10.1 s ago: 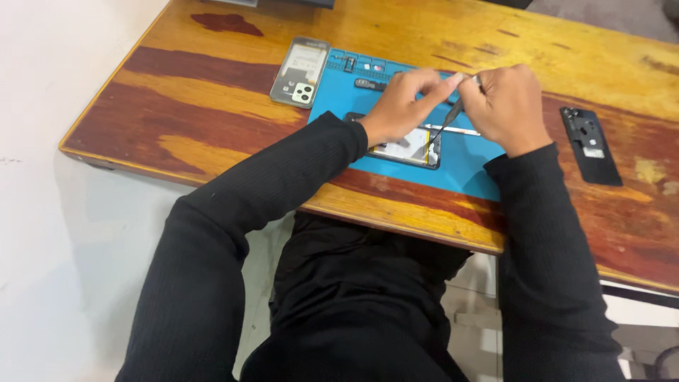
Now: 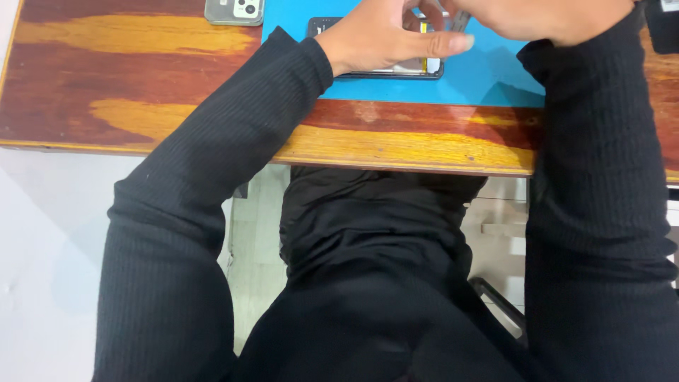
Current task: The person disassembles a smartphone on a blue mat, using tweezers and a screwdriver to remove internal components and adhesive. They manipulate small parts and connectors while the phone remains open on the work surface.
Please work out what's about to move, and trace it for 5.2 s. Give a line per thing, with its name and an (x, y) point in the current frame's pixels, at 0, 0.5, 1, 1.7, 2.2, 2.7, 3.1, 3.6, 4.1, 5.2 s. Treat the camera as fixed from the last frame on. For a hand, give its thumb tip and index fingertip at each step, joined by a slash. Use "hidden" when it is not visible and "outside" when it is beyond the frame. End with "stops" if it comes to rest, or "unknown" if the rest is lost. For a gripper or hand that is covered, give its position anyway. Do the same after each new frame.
silver precision screwdriver: (458, 23) (459, 30) (457, 35) (467, 11) (470, 8) (472, 9) (469, 10) (468, 7) outside outside
opened smartphone with exposed battery: (377, 58) (377, 58) (377, 58) (377, 58) (377, 58) (377, 58) (377, 58) (377, 58) (381, 43) (437, 55)
left hand: (457, 57)/(453, 18) outside/(413, 40) outside/(403, 32) outside/(439, 5) outside/(419, 31) outside/(465, 15) outside/(456, 18) outside/(438, 10) (342, 74)/outside (432, 10)/outside

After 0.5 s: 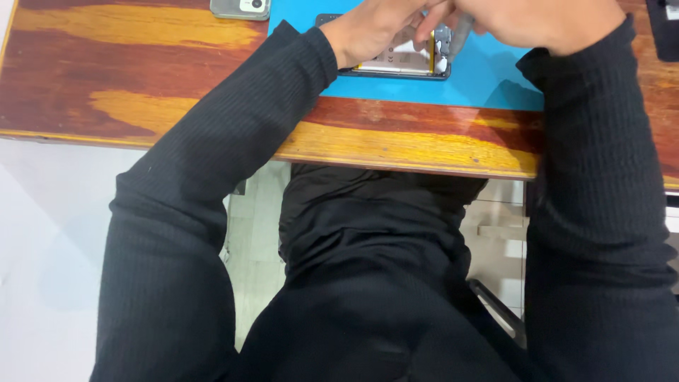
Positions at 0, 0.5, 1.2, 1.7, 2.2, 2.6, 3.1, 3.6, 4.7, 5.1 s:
silver precision screwdriver: (460, 32) (459, 37) (469, 13) (472, 11) (474, 11) (471, 13) (471, 10) outside outside outside
opened smartphone with exposed battery: (384, 55) (384, 55) (384, 55) (384, 55) (384, 55) (384, 55) (384, 55) (383, 45) (439, 56) (439, 56)
left hand: outside/(414, 42) outside/(405, 33) outside/(441, 7) outside/(422, 33) outside/(467, 18) outside/(458, 20) outside/(441, 12) (343, 75)/outside (435, 12)/outside (437, 34)/(420, 17)

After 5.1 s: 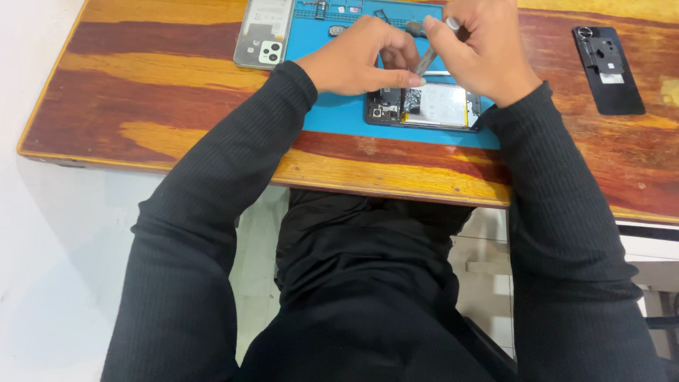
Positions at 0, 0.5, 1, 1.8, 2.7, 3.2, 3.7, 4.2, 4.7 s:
silver precision screwdriver: (429, 56) (426, 58) (419, 64) (419, 63) (418, 65) (418, 64) (418, 66) (417, 65) (424, 60)
left hand: (419, 87)/(406, 75) (418, 89)/(407, 73) (419, 70)/(424, 61) (426, 52)/(396, 52) (422, 57)/(392, 62) (427, 58)/(427, 55) (426, 59)/(406, 62) (422, 61)/(410, 71) (408, 98)/(400, 88)
right hand: (434, 24)/(462, 45) (431, 27)/(457, 45) (422, 27)/(438, 50) (419, 32)/(444, 52) (419, 29)/(448, 57) (424, 27)/(443, 55) (419, 29)/(448, 54) (418, 28)/(448, 56) (431, 23)/(450, 43)

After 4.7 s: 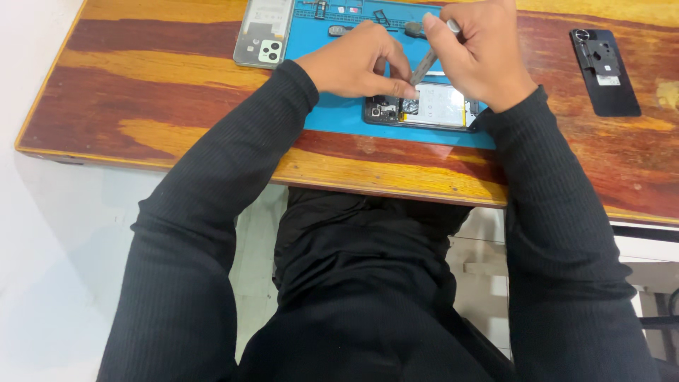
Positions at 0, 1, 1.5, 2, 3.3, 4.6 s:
silver precision screwdriver: (429, 60) (421, 74) (417, 80) (420, 76) (421, 75) (412, 44)
left hand: (412, 98)/(403, 89) (411, 105)/(402, 90) (422, 73)/(405, 59) (415, 68)/(387, 72) (421, 63)/(423, 46) (406, 73)/(388, 65)
right hand: (436, 24)/(455, 44) (422, 43)/(437, 67) (413, 53)/(432, 68) (417, 48)/(431, 65) (419, 46)/(436, 63) (419, 26)/(437, 5)

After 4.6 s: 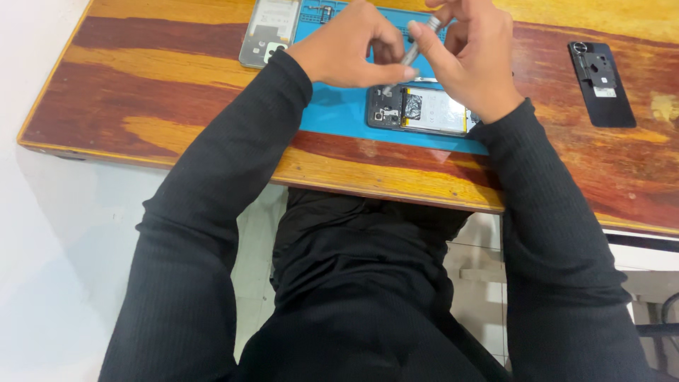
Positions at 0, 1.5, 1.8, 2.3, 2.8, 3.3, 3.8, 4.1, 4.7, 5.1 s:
silver precision screwdriver: (415, 51) (392, 69) (388, 67) (388, 74) stops
left hand: (409, 79)/(391, 70) (396, 91)/(388, 79) (389, 96)/(386, 79) (388, 93)/(385, 82) (391, 58)/(419, 14) (396, 77)/(386, 75) (389, 72)/(358, 72) (390, 67)/(388, 57) (391, 65)/(369, 70) (397, 61)/(371, 60)
right hand: (421, 34)/(440, 15) (396, 59)/(412, 49) (396, 63)/(402, 49) (396, 67)/(400, 54) (397, 69)/(406, 56) (394, 69)/(408, 61) (390, 70)/(402, 60) (391, 61)/(404, 51) (392, 66)/(402, 57) (394, 63)/(405, 57)

